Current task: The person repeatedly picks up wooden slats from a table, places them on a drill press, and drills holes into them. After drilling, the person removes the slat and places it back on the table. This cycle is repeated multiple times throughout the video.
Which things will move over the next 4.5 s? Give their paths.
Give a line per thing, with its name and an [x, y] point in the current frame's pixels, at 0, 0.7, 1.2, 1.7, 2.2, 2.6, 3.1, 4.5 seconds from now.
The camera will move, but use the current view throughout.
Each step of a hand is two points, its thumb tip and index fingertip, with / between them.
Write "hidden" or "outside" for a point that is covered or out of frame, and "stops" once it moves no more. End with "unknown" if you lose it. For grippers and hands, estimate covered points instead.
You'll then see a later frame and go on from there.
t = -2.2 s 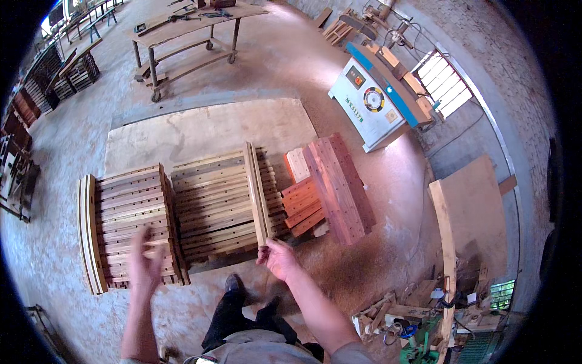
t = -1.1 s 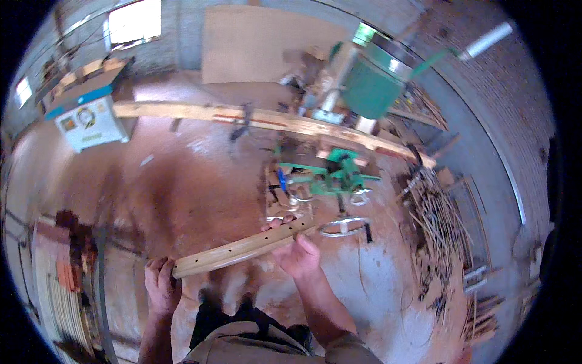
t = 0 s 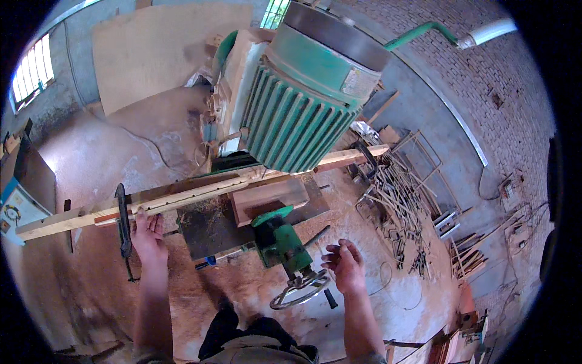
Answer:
pair of curved light wooden slats with holes: [202, 191] [221, 189] [236, 189] [232, 190] [237, 188] [237, 185] [233, 190] [230, 188]
green drill press feed lever with white handle: [424, 28] [424, 28] [424, 28] [424, 28] [424, 28] [424, 28] [430, 85] [393, 184]
dark metal vise clamp lever: [316, 238] [316, 238] [316, 238] [314, 242] [256, 260] stops
left hand: [140, 211]/[142, 208] [162, 198]/[160, 201] [197, 200]/[198, 202] [193, 203]/[191, 203] [188, 204]/[188, 204] [183, 203]/[184, 203] stops
right hand: [344, 246]/[340, 243] [352, 242]/[347, 243] [352, 245]/[347, 245] [339, 224]/[325, 222] [263, 241]/[261, 231] [505, 45]/[491, 39] [515, 113]/[513, 113] [444, 275]/[439, 260]

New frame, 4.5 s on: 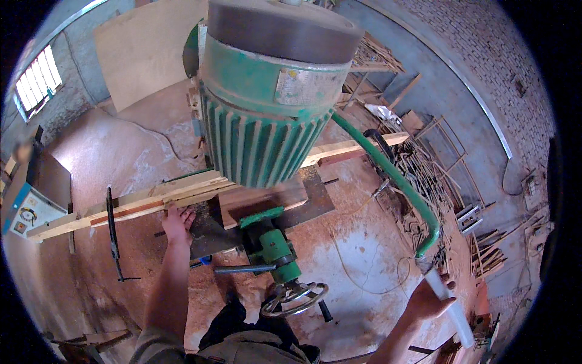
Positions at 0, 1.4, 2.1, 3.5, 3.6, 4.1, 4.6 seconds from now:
pair of curved light wooden slats with holes: [221, 187] [221, 184] [287, 170] [234, 183] stops
green drill press feed lever with white handle: [405, 187] outside outside [457, 53] [461, 78] [445, 143] [414, 182]
dark metal vise clamp lever: [236, 269] [317, 241] [238, 271] stops
left hand: [171, 202]/[177, 203] [167, 205]/[167, 206] [221, 188]/[216, 188] [203, 242]/[200, 235] stops
right hand: [454, 301]/[452, 283] [338, 216]/[332, 226] [341, 230]/[336, 230] unknown

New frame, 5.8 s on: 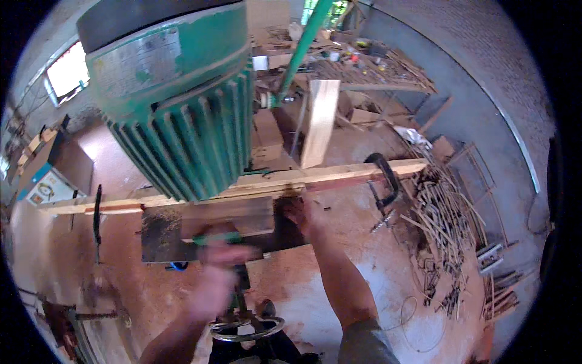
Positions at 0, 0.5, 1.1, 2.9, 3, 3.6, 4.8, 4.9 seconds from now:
pair of curved light wooden slats with holes: [244, 194] [258, 188] outside hidden hidden hidden hidden hidden
pair of curved light wooden slats with holes: hidden hidden hidden outside outside outside outside [96, 362]
left hand: [230, 273]/[236, 247] [237, 309]/[228, 279] outside unknown
right hand: [302, 189]/[296, 193] [328, 167]/[318, 169] [208, 348]/[202, 319] outside outside [80, 357]/[86, 362] [90, 358]/[92, 357] [98, 358]/[99, 357]

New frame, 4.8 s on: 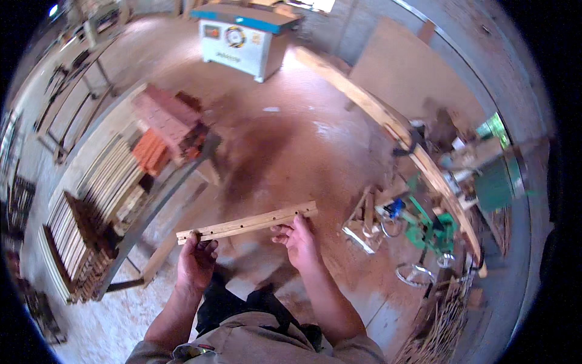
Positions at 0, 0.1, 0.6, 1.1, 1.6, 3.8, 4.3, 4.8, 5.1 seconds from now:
pair of curved light wooden slats with holes: [247, 223] [286, 223] [402, 229] [433, 187] [428, 180] [430, 196] stops
green drill press feed lever with white handle: hidden [540, 191] [540, 191] [540, 191] [540, 191] [540, 191] [534, 214] [526, 234] [522, 236]
left hand: [190, 234]/[199, 232] [222, 226]/[231, 222] [376, 196]/[376, 200] [419, 159]/[416, 162] [419, 152]/[417, 156] [419, 175]/[416, 176] [421, 175]/[418, 176] [419, 175]/[414, 174] [419, 174]/[412, 173]
right hand: [297, 215]/[287, 214] [341, 226]/[330, 224] [430, 256]/[423, 251] [469, 249]/[466, 247] [460, 278]/[458, 276] [517, 227]/[512, 225] unknown

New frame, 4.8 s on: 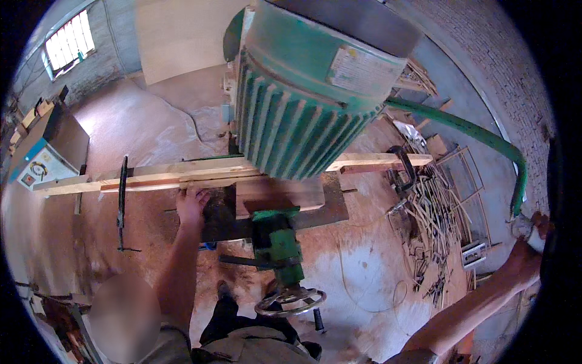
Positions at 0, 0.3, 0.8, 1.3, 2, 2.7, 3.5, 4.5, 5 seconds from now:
pair of curved light wooden slats with holes: [238, 179] [244, 179] [244, 178] [242, 181] [230, 180] [252, 172] [310, 170] [319, 174] [319, 174]
green drill press feed lever with white handle: [486, 138] [480, 158] [449, 191] [416, 200] [488, 63] [459, 15] [459, 15] [462, 14] [486, 137]
dark metal vise clamp lever: [239, 260] [239, 260] [239, 260] [239, 260] [239, 260] [239, 260] [321, 250] [239, 261] [239, 261]
left hand: [192, 183]/[192, 181] [190, 182]/[191, 182] [190, 182]/[192, 182] [183, 181]/[194, 182] [181, 183]/[180, 182] [185, 182]/[183, 183] [239, 177]/[237, 177] [213, 227]/[211, 217] [212, 223]/[212, 217]

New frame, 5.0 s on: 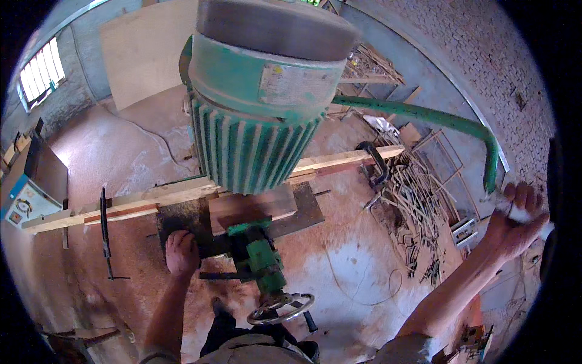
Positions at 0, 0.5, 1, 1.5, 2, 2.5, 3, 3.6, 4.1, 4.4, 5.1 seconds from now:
pair of curved light wooden slats with holes: [286, 179] [286, 179] [286, 179] [286, 179] [262, 182] [264, 180] [325, 198] outside outside outside hidden
green drill press feed lever with white handle: [450, 121] [424, 177] [387, 207] [446, 85] [360, 29] [360, 29] [360, 29] [360, 29] hidden hidden hidden
left hand: [192, 242]/[191, 237] [191, 242]/[190, 237] [190, 243]/[189, 236] [179, 246]/[182, 241] [272, 251]/[272, 227] [292, 277]/[278, 251] [250, 317]/[225, 297] outside unknown
right hand: [544, 214]/[534, 207] [489, 294]/[483, 276] [422, 313]/[420, 297] [540, 169]/[532, 147] [314, 175]/[305, 179] [312, 164]/[303, 168] [375, 167]/[360, 166] outside unknown

